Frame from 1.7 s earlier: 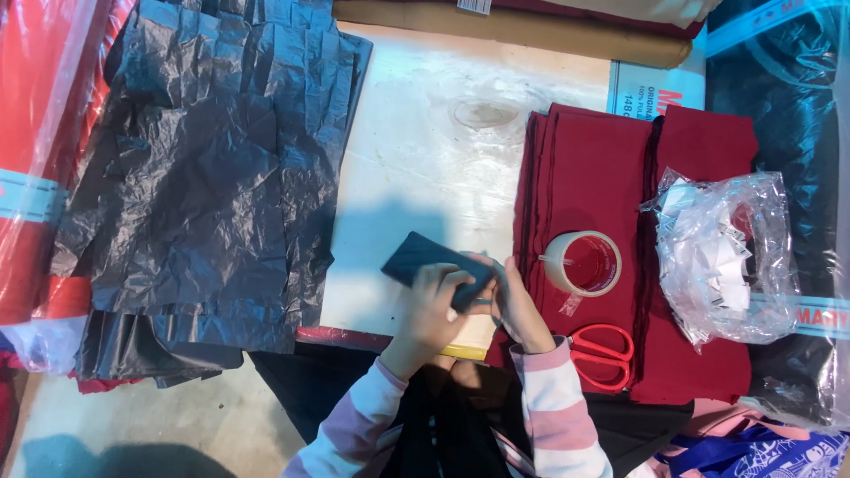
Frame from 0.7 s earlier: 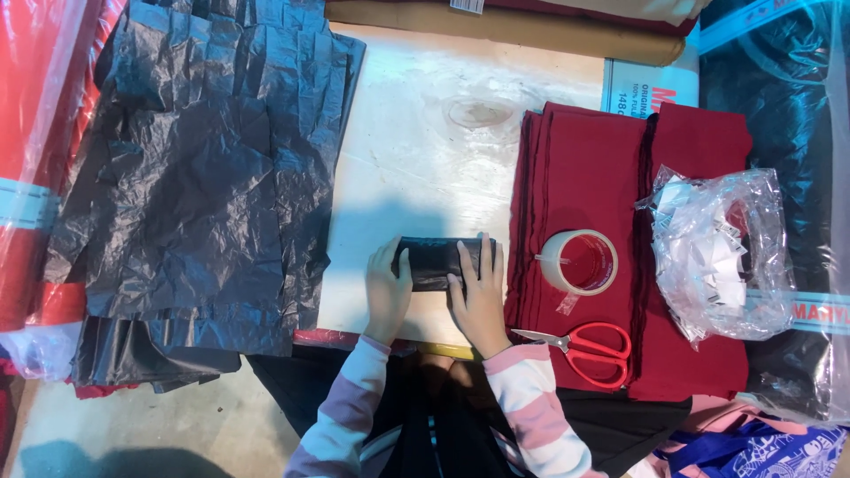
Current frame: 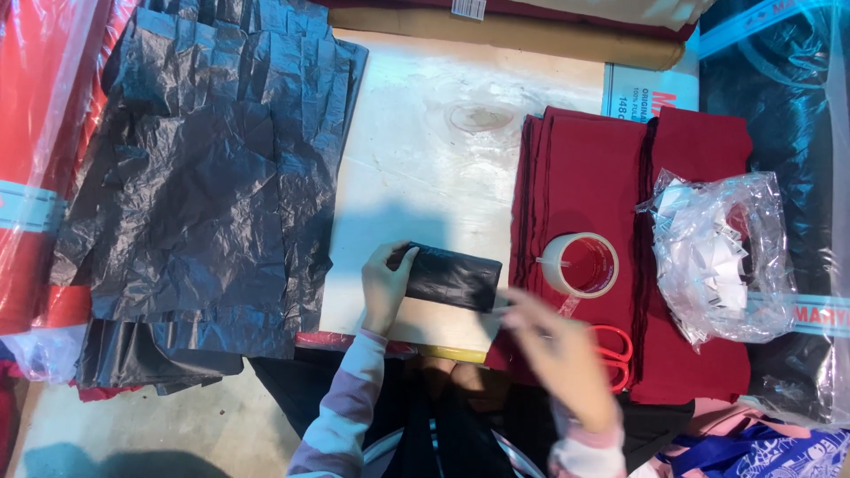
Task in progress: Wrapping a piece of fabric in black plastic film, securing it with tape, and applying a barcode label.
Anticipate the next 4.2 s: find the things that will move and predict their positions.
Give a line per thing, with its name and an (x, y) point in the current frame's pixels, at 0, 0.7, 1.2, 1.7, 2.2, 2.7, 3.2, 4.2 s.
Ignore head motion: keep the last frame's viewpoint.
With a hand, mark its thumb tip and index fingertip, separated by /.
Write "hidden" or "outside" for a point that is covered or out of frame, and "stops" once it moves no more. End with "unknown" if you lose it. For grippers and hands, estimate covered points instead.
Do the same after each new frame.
white barcode label: hidden hidden hidden hidden (717, 247) (796, 269) (470, 305) (464, 277)
left hand: (414, 251)/(410, 241) (416, 257)/(412, 250) (416, 257)/(412, 251) (416, 257)/(412, 251) (416, 257)/(411, 251) (416, 261)/(409, 249) (458, 271)/(452, 245) (461, 283)/(450, 261)
right hand: (512, 319)/(500, 294) (718, 257)/(730, 256) (735, 269)/(727, 260) (726, 283)/(749, 248) (732, 264)/(724, 257) (807, 281)/(809, 293) (485, 296)/(471, 302) (474, 280)/(470, 279)

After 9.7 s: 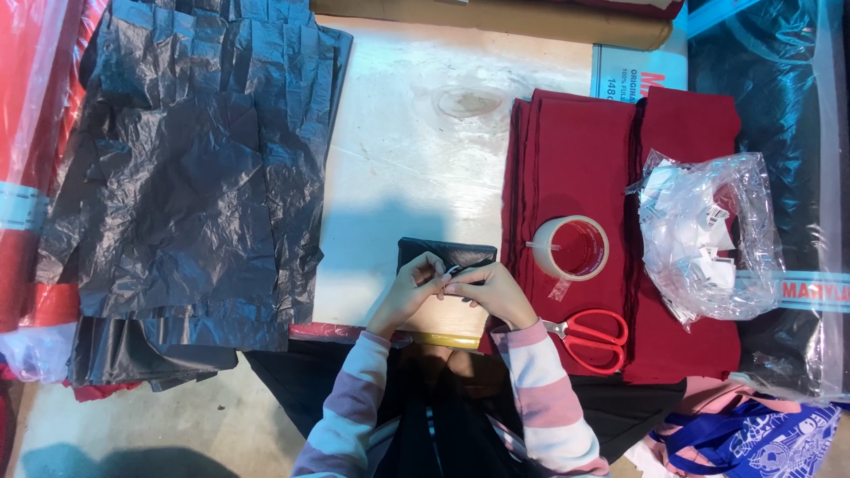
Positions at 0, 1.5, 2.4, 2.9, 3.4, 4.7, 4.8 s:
white barcode label: (452, 271) (452, 274) (449, 278) (451, 278) (449, 282) (443, 296) (442, 296)
left hand: (446, 275)/(442, 271) (447, 284)/(444, 275) (446, 292)/(445, 264) (446, 294)/(446, 282) (441, 286)/(445, 284) stops
right hand: (443, 292)/(441, 281) (443, 295)/(444, 289) (442, 290)/(444, 286) (443, 290)/(445, 287) (444, 291)/(447, 288) (453, 272)/(445, 266) (446, 284)/(440, 282)

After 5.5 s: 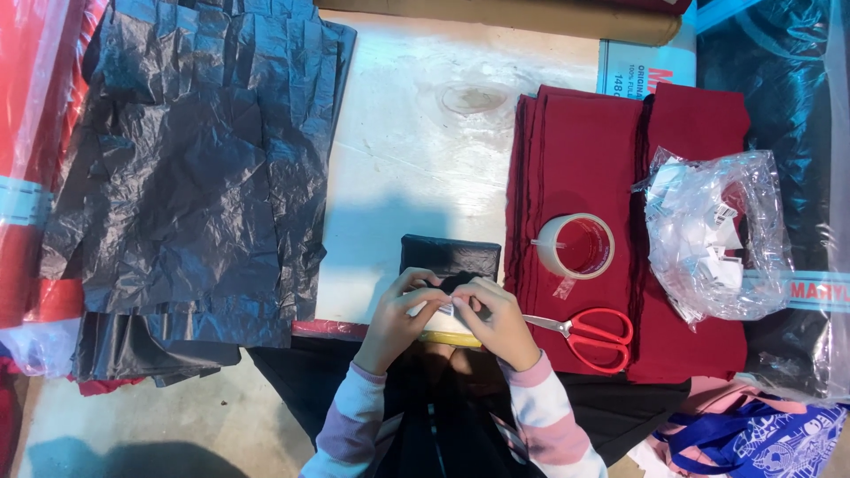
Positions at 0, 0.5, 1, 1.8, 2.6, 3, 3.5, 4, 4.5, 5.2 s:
white barcode label: (446, 308) (477, 327) (479, 339) (446, 297) (459, 304) (460, 312) (467, 301) (463, 285) (457, 266) (452, 264)
white label backing paper: hidden (479, 308) (505, 304) (747, 272) (731, 273) stops
left hand: (443, 302)/(447, 300) (469, 325)/(470, 322) (475, 336)/(482, 336) (452, 305)/(439, 279) (462, 316)/(466, 291) (470, 318)/(472, 288) (469, 310)/(459, 291) (448, 289)/(444, 281) (446, 267)/(445, 260) (440, 265)/(435, 256)
right hand: (458, 301)/(449, 297) (488, 300)/(483, 303) (531, 291)/(526, 289) (778, 274)/(788, 262) (465, 301)/(472, 258) (464, 301)/(466, 268) (475, 293)/(475, 285) (477, 287)/(475, 282) (470, 268)/(471, 263) (464, 266)/(465, 266)

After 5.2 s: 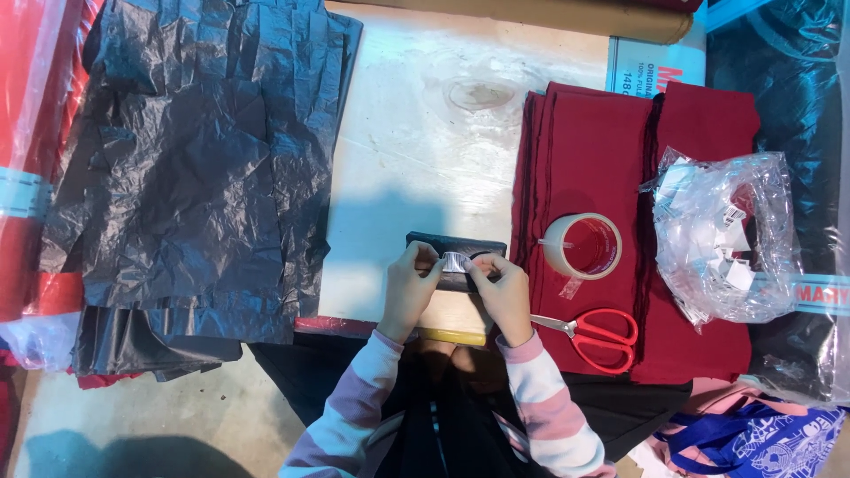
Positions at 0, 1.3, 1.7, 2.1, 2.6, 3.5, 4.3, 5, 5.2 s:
left hand: (443, 263)/(439, 254) (440, 264)/(435, 256) (441, 266)/(433, 256) (440, 266)/(428, 251) (440, 265)/(426, 250) (441, 266)/(437, 262) (445, 286)/(454, 258) stops
right hand: (468, 264)/(468, 264) (469, 267)/(477, 247) (470, 268)/(492, 237) (470, 269)/(492, 246) (470, 269)/(489, 249) (468, 270)/(488, 252) (453, 285)/(453, 261) (455, 285)/(474, 253) (452, 286)/(462, 256)

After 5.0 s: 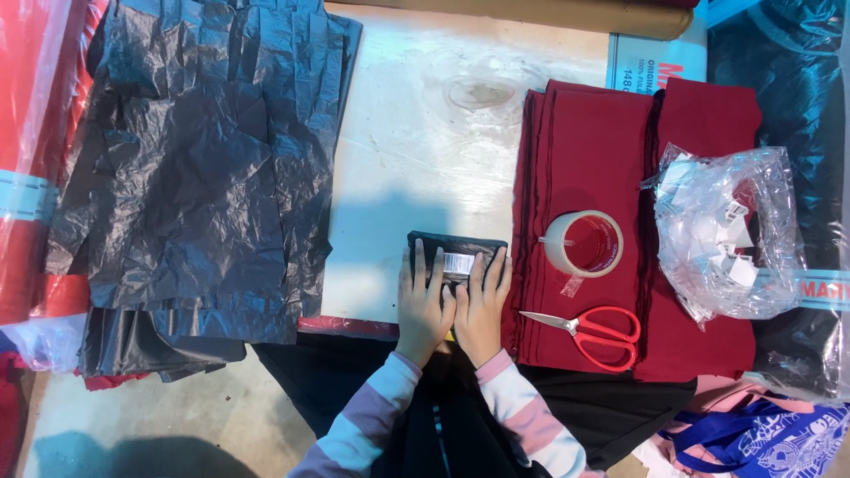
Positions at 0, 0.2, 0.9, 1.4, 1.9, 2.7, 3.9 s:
black plastic-wrapped package: (457, 262) (456, 263) (454, 260) (450, 181) (467, 113) (467, 107) (467, 105)
white barcode label: (458, 263) (458, 264) (457, 260) (452, 179) (469, 110) (469, 104) (469, 102)
left hand: (446, 285)/(446, 252) (445, 286)/(443, 251) (426, 262)/(404, 229) (420, 194)/(401, 163) (436, 128)/(419, 120) (433, 125)/(416, 115) (433, 196)/(433, 160)
right hand: (458, 285)/(477, 252) (455, 286)/(464, 255) (477, 281)/(486, 251) (472, 269)/(480, 242) (475, 270)/(476, 243) (471, 268)/(469, 246) (612, 255)/(638, 243)

